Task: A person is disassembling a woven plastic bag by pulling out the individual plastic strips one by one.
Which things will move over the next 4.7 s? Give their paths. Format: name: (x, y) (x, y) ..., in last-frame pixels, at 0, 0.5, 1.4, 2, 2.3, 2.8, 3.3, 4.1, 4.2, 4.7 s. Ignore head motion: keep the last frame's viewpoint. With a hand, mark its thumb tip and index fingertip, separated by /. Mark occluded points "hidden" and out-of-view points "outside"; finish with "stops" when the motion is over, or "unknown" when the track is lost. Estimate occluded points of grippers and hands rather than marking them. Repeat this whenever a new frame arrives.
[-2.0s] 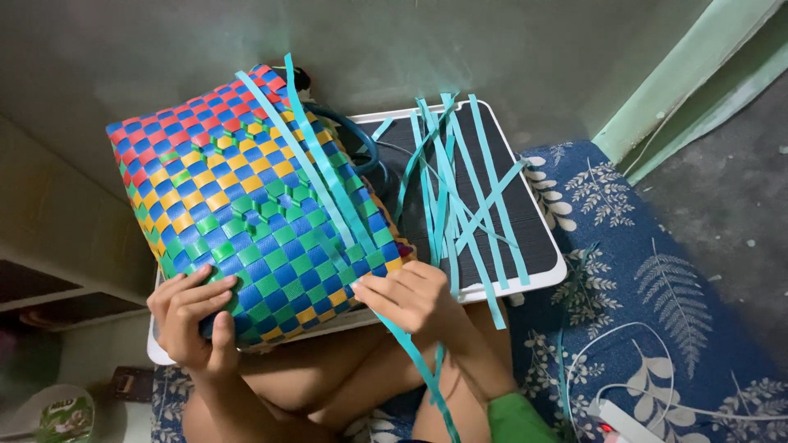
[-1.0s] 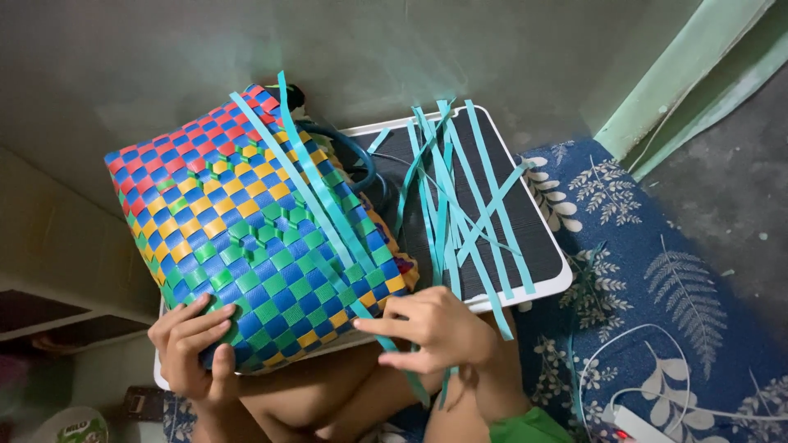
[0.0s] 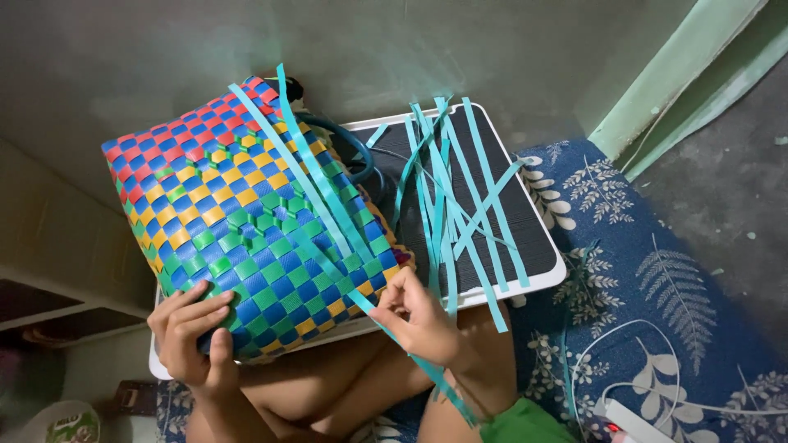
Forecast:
teal plastic strip: (384, 322) (364, 305) (355, 298) (337, 276) (336, 272) (316, 245) (310, 237) (262, 209) (250, 195) (280, 210)
right hand: (374, 315)/(389, 300) (359, 310)/(366, 283) (361, 303)/(370, 314) (358, 309)/(365, 318) (361, 334)/(376, 338) (358, 307)/(369, 318) (363, 315)/(376, 325) (372, 306)/(382, 321) (370, 297)/(377, 312) (357, 298)/(370, 312)

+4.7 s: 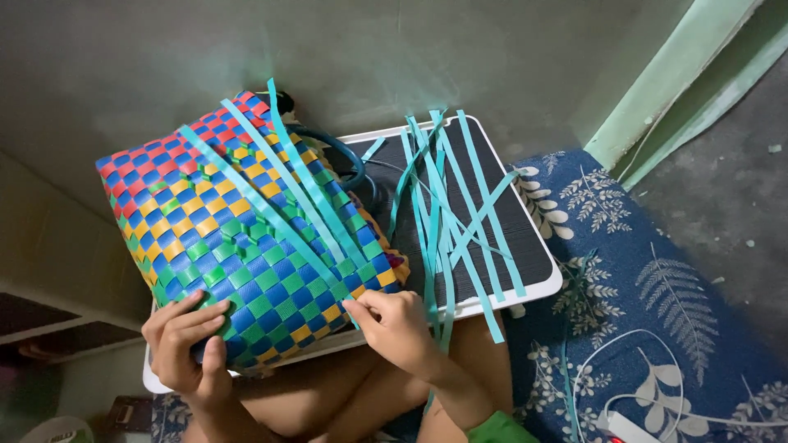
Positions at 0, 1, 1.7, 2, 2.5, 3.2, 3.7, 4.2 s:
teal plastic strip: (273, 218) (310, 199) (307, 197) (305, 197) (308, 192) (295, 194) stops
right hand: (349, 303)/(362, 317) (353, 317)/(367, 317) (350, 316)/(355, 322) (352, 312)/(353, 317) (346, 303)/(351, 304) (339, 289)/(359, 298) (358, 282)/(368, 292) (441, 264)/(458, 247)

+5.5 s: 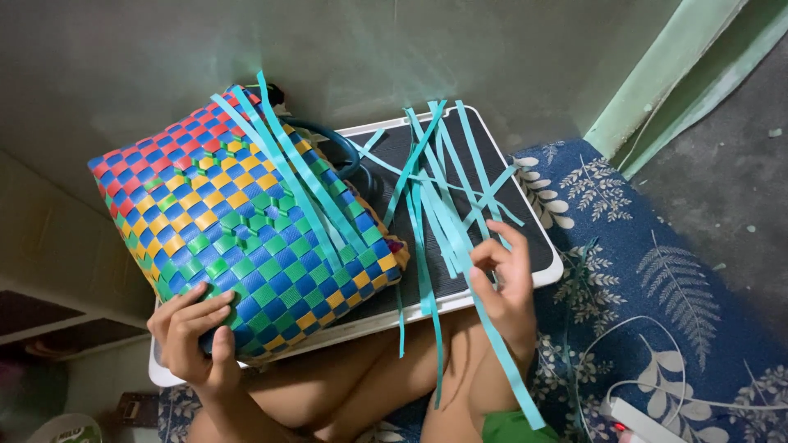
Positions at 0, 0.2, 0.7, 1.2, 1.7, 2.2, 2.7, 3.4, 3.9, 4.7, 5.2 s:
light blue plastic strip: (478, 295) (484, 298) (400, 249) (365, 376) (390, 375) (390, 336) (401, 355) (401, 387) (430, 414) (494, 368) (487, 380)
light blue plastic strip: hidden hidden (415, 325) (415, 325) (415, 325) (415, 325) (415, 325) hidden hidden (455, 381) (443, 397)
left hand: (226, 324)/(228, 316) (224, 326)/(226, 316) (224, 324)/(227, 312) (320, 326)/(322, 312) (326, 318)/(333, 310) (354, 330)/(344, 323) (347, 324)/(344, 320) (370, 345)/(372, 336) (359, 342)/(357, 330) (464, 433)/(456, 415) (446, 426)/(427, 404)
right hand: (475, 277)/(487, 226) (491, 302)/(505, 250) (470, 350)/(463, 316) (436, 409)/(401, 410) (430, 416)/(430, 412) (432, 392)/(417, 347) (434, 397)/(425, 352) (399, 400)/(390, 398) (405, 408)/(399, 405) (459, 343)/(464, 340) (441, 349)/(433, 345)

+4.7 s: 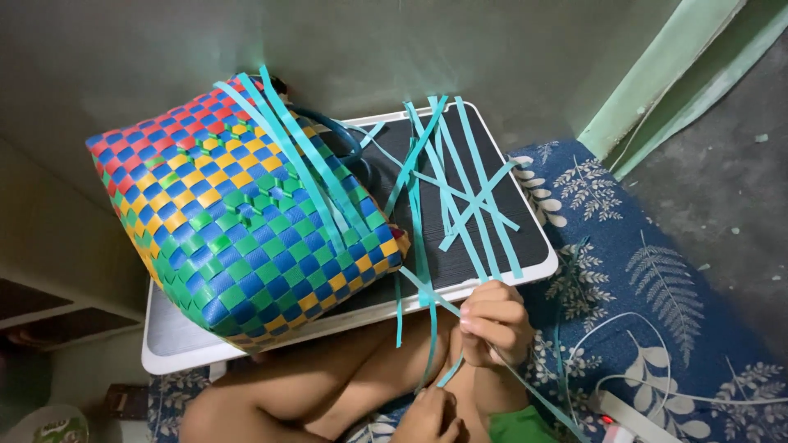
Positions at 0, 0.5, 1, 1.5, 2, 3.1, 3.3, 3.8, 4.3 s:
light blue plastic strip: (495, 351) (488, 362) (502, 406) outside (558, 437) (586, 389) (552, 370) (459, 354) (424, 362)
light blue plastic strip: (451, 372) (437, 389) (447, 389) (475, 335) (469, 287) (451, 191) stops
left hand: (458, 425)/(450, 407) (439, 419)/(420, 398) (441, 399)/(425, 394) (452, 400)/(443, 392) (463, 360)/(458, 348) (474, 309)/(456, 259) (389, 334)/(395, 338) (227, 302)/(215, 254) (220, 309)/(233, 268)
right hand: (461, 327)/(465, 324) (443, 332)/(435, 328) (454, 384)/(450, 374) outside/(499, 428) (541, 435)/(541, 423) (564, 380)/(572, 374) (521, 359)/(512, 345) (400, 298)/(391, 291) (387, 314)/(378, 307)

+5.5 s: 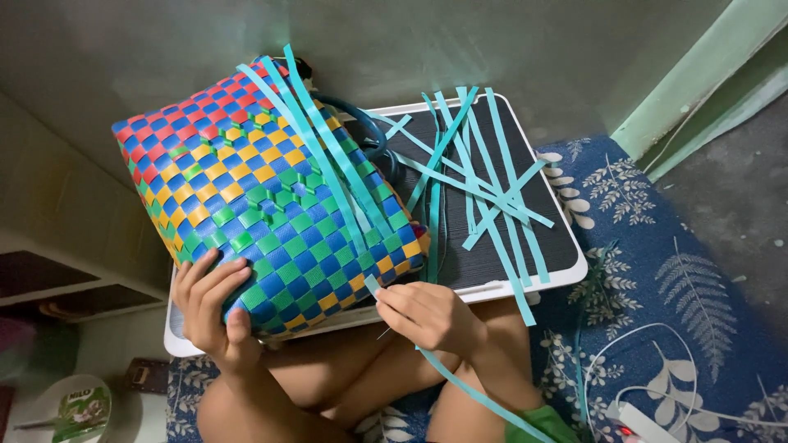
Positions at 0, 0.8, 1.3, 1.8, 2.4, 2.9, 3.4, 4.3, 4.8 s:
light blue plastic strip: (446, 372) (441, 381) (444, 389) (448, 387) (443, 388) (429, 414) (450, 354) (421, 397) (434, 381)
right hand: (385, 309)/(380, 305) (382, 322)/(379, 318) (388, 332)/(370, 318) (394, 332)/(376, 317) (387, 326)/(370, 314) (344, 292)/(339, 286) (368, 288)/(362, 282) (358, 281)/(359, 279) (355, 274)/(349, 265)

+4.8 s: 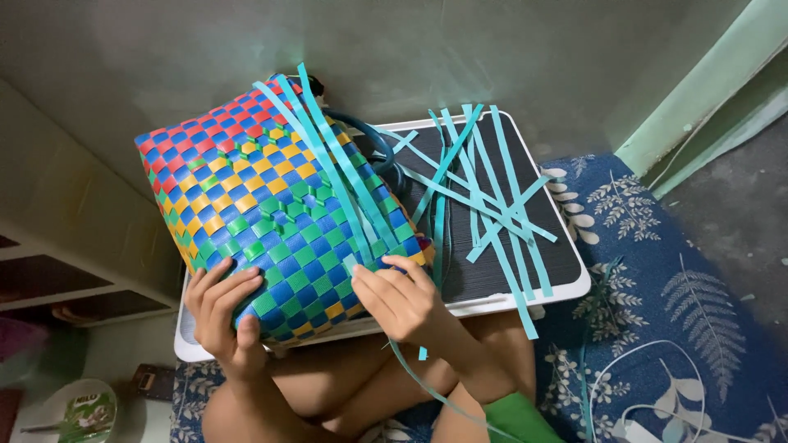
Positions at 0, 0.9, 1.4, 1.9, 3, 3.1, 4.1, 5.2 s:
light blue plastic strip: (437, 394) (438, 411) (433, 408) (431, 404) (438, 400) (434, 386) (419, 350) (395, 335)
right hand: (361, 285)/(355, 275) (364, 302)/(356, 293) (364, 298)/(358, 285) (363, 300)/(358, 291) (371, 295)/(360, 290) (369, 289)/(356, 283) (366, 282)/(359, 274) (380, 302)/(373, 295)

